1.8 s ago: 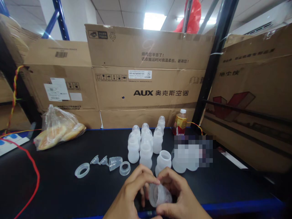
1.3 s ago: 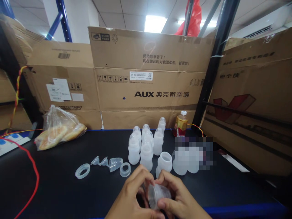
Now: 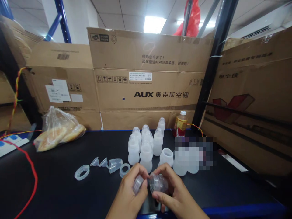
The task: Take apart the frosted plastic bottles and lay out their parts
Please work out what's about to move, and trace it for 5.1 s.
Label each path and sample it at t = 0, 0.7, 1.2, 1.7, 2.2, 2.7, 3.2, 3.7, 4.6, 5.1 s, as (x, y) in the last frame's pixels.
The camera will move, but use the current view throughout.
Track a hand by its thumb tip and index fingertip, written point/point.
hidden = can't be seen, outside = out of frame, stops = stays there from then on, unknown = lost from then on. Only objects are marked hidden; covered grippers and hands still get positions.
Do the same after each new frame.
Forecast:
clear dome bottle cap: (158, 184) (161, 183) (160, 183) (158, 187) (151, 185) (150, 186) (150, 187) (144, 187) (132, 176) (120, 170)
translucent screw ring: (138, 184) (143, 194) (142, 191) (112, 177) (109, 168) (110, 171) (110, 170) (111, 171) (110, 172) hidden
clear dome bottle cap: (115, 165) (115, 165) (115, 165) (116, 161) (124, 153) stops
translucent screw ring: (125, 170) (125, 170) (125, 170) (125, 170) (125, 170) (125, 170) (125, 170) (125, 170) (125, 170) (115, 164)
left hand: (149, 181)/(147, 180) (154, 189)/(160, 197) (151, 196)/(152, 195) (126, 178)/(120, 183) (118, 169)/(117, 165) (118, 167)/(118, 160) (120, 164)/(119, 163) (120, 164)/(119, 168) (121, 164)/(120, 166) (123, 167)/(122, 164)
right hand: (151, 194)/(154, 178) (153, 191)/(155, 176) (154, 194)/(156, 178) (150, 200)/(151, 181) (151, 201)/(141, 183) (152, 199)/(139, 180) (153, 199)/(144, 186) (149, 198)/(145, 172) (145, 201)/(136, 178) (130, 195)/(125, 174)

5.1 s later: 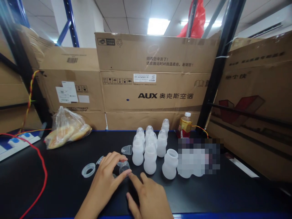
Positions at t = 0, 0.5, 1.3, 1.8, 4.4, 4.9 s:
translucent screw ring: (122, 162) hidden hidden hidden (122, 155) (122, 155)
frosted plastic bottle: (150, 161) (150, 161) (143, 169) (152, 183) hidden (155, 183)
clear dome bottle cap: (151, 148) (151, 148) (144, 156) (144, 169) hidden (133, 181)
translucent screw ring: hidden hidden (144, 161) (148, 175) hidden (142, 180)
left hand: (127, 167)/(126, 164) (124, 165)/(126, 163) (123, 163)/(124, 164) (125, 164)/(127, 162) unknown
right hand: (133, 195)/(129, 174) (151, 162)/(151, 143) (142, 170)/(143, 147) (151, 195)/(146, 168) unknown

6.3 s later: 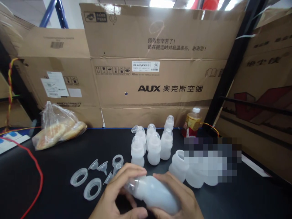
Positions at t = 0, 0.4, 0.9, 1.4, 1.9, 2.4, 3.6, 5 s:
frosted plastic bottle: (157, 195) (153, 199) (156, 194) (156, 194) (151, 196) (153, 198) (151, 195) (156, 190)
clear dome bottle cap: (131, 186) (124, 190) (128, 188) (130, 184) (121, 188) (123, 191) (122, 191) (135, 180)
translucent screw ring: (140, 188) (135, 196) (138, 189) (140, 187) (133, 191) (135, 194) (135, 190) (145, 176)
left hand: (147, 206)/(144, 174) (140, 178)/(138, 192) (145, 202)/(145, 180) (142, 203)/(142, 171) (137, 173)/(125, 200) (138, 180)/(135, 196) (131, 169)/(129, 192) (138, 187)/(139, 173)
right hand: (151, 200)/(155, 179) (154, 204)/(150, 181) (151, 203)/(154, 180) (149, 211)/(152, 179) (152, 206)/(149, 182) (153, 207)/(150, 181) (157, 198)/(149, 182) (150, 196)/(153, 173)

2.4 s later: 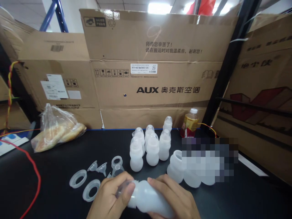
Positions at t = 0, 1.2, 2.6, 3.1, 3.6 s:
frosted plastic bottle: (151, 198) (149, 195) (154, 190) (151, 197) (151, 194)
clear dome bottle cap: (122, 191) (121, 191) (134, 180) hidden hidden
translucent screw ring: (134, 195) (133, 191) (143, 176) (137, 185) (137, 183)
left hand: (137, 181)/(134, 197) (130, 170)/(129, 193) (137, 188)/(138, 173) (140, 204)/(133, 201) (142, 194)/(133, 198)
right hand: (151, 206)/(149, 181) (155, 198)/(148, 182) (149, 196)/(152, 173) (145, 218)/(145, 179) (147, 205)/(147, 177)

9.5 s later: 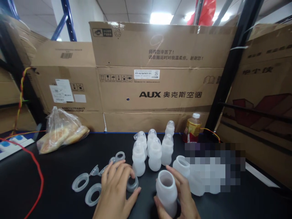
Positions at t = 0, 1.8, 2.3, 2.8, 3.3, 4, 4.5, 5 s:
frosted plastic bottle: (167, 193) (166, 184) (167, 180) (167, 176) (168, 170) stops
frosted plastic bottle with cap: (139, 159) (139, 159) (139, 159) (139, 159) (139, 159) (141, 165) (174, 212) (154, 207)
left hand: (131, 182)/(134, 180) (133, 182)/(134, 171) (134, 182)/(135, 171) (134, 181)/(136, 172) (130, 178)/(130, 168) (128, 176)/(126, 167) (129, 177)/(129, 169) (135, 213)/(141, 179)

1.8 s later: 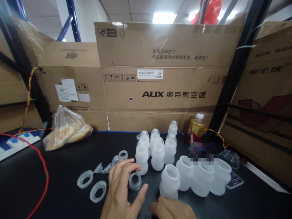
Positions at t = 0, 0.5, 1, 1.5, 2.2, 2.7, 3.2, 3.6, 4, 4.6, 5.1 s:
frosted plastic bottle: (170, 183) (171, 180) (172, 175) (173, 169) stops
frosted plastic bottle with cap: (142, 158) (142, 158) (142, 158) (142, 158) (144, 164) (177, 211) (157, 206) (160, 207) (155, 207) (158, 205) (162, 197)
left hand: (137, 180)/(138, 170) (137, 180)/(138, 170) (138, 180)/(140, 170) (134, 176)/(133, 166) (132, 174)/(130, 166) (132, 175)/(132, 167) (140, 210)/(145, 177) outside/(156, 192) (159, 214)/(142, 202) (160, 213)/(149, 197) (158, 216)/(162, 194)

